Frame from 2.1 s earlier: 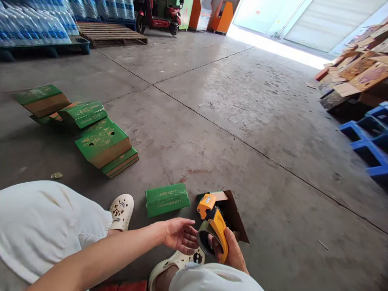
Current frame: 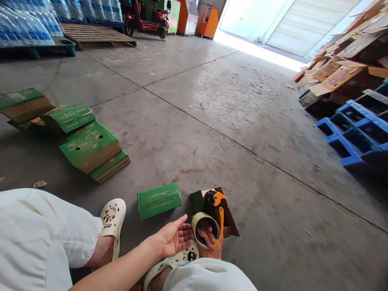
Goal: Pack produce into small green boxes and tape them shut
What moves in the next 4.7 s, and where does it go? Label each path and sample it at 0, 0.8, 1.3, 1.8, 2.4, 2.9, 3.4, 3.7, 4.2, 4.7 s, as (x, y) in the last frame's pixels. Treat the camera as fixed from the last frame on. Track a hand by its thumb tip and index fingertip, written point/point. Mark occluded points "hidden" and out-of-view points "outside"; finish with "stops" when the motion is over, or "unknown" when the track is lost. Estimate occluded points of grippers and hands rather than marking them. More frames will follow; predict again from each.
yellow tape dispenser: (212, 219) (209, 219) (203, 219) (198, 219) (195, 220) (182, 222) (184, 225) (170, 218) stops
left hand: (187, 214)/(188, 225) (191, 219)/(186, 219) (190, 225)/(187, 221) (177, 221)/(183, 215) (182, 222)/(178, 227) (172, 202)/(166, 202) (161, 184)/(159, 187) (159, 180)/(158, 182) (160, 185)/(162, 182) (151, 206)/(165, 189)

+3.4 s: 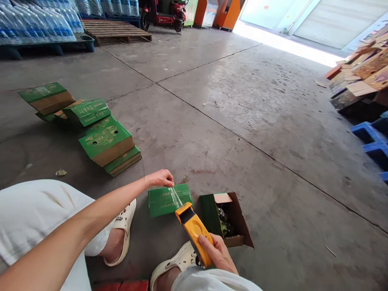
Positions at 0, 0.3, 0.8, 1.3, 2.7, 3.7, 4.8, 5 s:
yellow tape dispenser: (195, 231) (181, 223) (178, 219) (178, 220) hidden (177, 209) (174, 213) (174, 210)
small green cardboard box: (169, 200) (169, 200) (169, 200) (172, 198) (169, 191) (167, 177) stops
left hand: (172, 185)/(170, 187) (170, 180)/(169, 182) (170, 185)/(171, 182) (161, 205)/(175, 190) (159, 202)/(170, 176) (161, 193)/(164, 166) (158, 198)/(167, 175) (158, 194)/(166, 173)
right hand: (197, 234)/(198, 245) (182, 230)/(182, 238) (180, 224)/(178, 231) (179, 223)/(176, 231) unknown

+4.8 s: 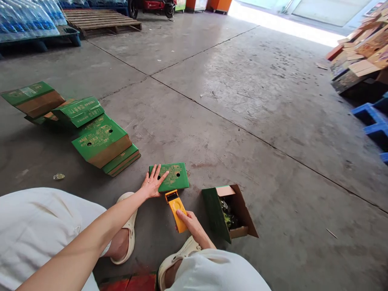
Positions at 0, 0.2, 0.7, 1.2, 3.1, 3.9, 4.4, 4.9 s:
yellow tape dispenser: (177, 209) (177, 206) (172, 167) (175, 195) (196, 222) (196, 222) (199, 236) (195, 220)
small green cardboard box: (169, 177) (169, 175) (170, 160) (166, 157) (177, 189) (179, 192) (185, 209) (157, 177)
left hand: (160, 195)/(167, 171) (160, 191)/(167, 169) (158, 174)/(162, 151) (158, 171)/(162, 148) (184, 199)/(188, 177) (184, 184)/(180, 180) (184, 199)/(181, 198) (157, 162)/(152, 165)
right hand: (176, 209)/(176, 219) (177, 205)/(177, 215) (169, 163)/(170, 172) (174, 195)/(175, 205) (193, 216)/(197, 229) (197, 217)/(198, 230) (197, 230)/(200, 248) unknown

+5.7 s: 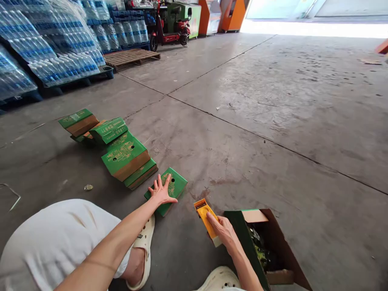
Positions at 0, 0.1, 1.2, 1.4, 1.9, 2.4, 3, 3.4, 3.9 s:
yellow tape dispenser: (207, 219) (208, 219) (209, 216) (206, 215) (224, 225) outside (243, 226) stops
small green cardboard box: (167, 191) (166, 190) (134, 169) (115, 150) (106, 142) stops
small green cardboard box: (265, 247) (265, 247) (265, 247) (265, 247) (265, 247) (268, 260) (210, 229) (207, 225) (204, 226)
left hand: (176, 204)/(170, 176) (176, 203)/(169, 175) (135, 177)/(139, 151) (127, 162)/(127, 141) (163, 197)/(175, 192) (246, 246)/(247, 251) (195, 233)/(194, 231) (187, 216)/(193, 207) (192, 227)/(189, 200)
right hand: (206, 211)/(211, 225) (207, 212)/(212, 227) (209, 210)/(212, 225) (205, 209)/(211, 223) (232, 221)/(227, 232) outside (234, 235)/(239, 242) (216, 237)/(232, 232) (214, 235)/(227, 235)

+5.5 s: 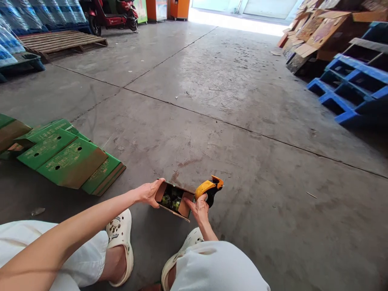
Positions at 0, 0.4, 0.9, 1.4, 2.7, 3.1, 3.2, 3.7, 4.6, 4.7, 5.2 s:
yellow tape dispenser: (208, 189) (208, 191) (192, 181) (184, 184) (186, 184) (172, 195) (170, 193) (168, 194) (170, 197) (170, 197) (167, 199)
left hand: (157, 207)/(165, 183) (161, 206)/(162, 190) (165, 197)/(164, 190) (171, 214)/(177, 184) (172, 218)/(175, 189) (172, 218)/(174, 195) (172, 217)/(172, 196) (167, 216)/(168, 194) (156, 185)/(156, 195) (157, 186)/(157, 194) (158, 187)/(156, 189)
right hand: (186, 195)/(197, 197) (192, 195)/(200, 196) (186, 199)/(188, 192) (182, 201)/(182, 193) (182, 195)/(183, 198) (175, 193)/(176, 202) (172, 193)/(174, 201) (169, 198)/(170, 201) (170, 196)/(177, 203) (170, 196)/(176, 203) (167, 201)/(174, 208)

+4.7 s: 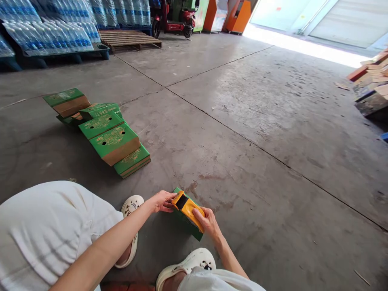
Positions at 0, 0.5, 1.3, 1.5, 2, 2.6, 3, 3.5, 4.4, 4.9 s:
yellow tape dispenser: (190, 209) (187, 211) (192, 213) (190, 214) (188, 214) (188, 212) (187, 212) (187, 212) (188, 211) (199, 222)
left hand: (180, 193)/(176, 200) (178, 194)/(176, 195) (160, 178)/(160, 179) (159, 178)/(159, 180) (158, 180)/(158, 181) (161, 184)/(161, 186) (168, 193)/(169, 192) (164, 198)/(171, 181) (170, 216)/(183, 192) (169, 217)/(184, 193)
right hand: (192, 209)/(194, 218) (188, 213)/(191, 223) (193, 215)/(195, 226) (191, 215)/(194, 225) (187, 214)/(192, 223) (187, 214)/(193, 223) (187, 214)/(193, 223) (188, 214)/(193, 223) (188, 213)/(194, 223) (197, 222)/(206, 234)

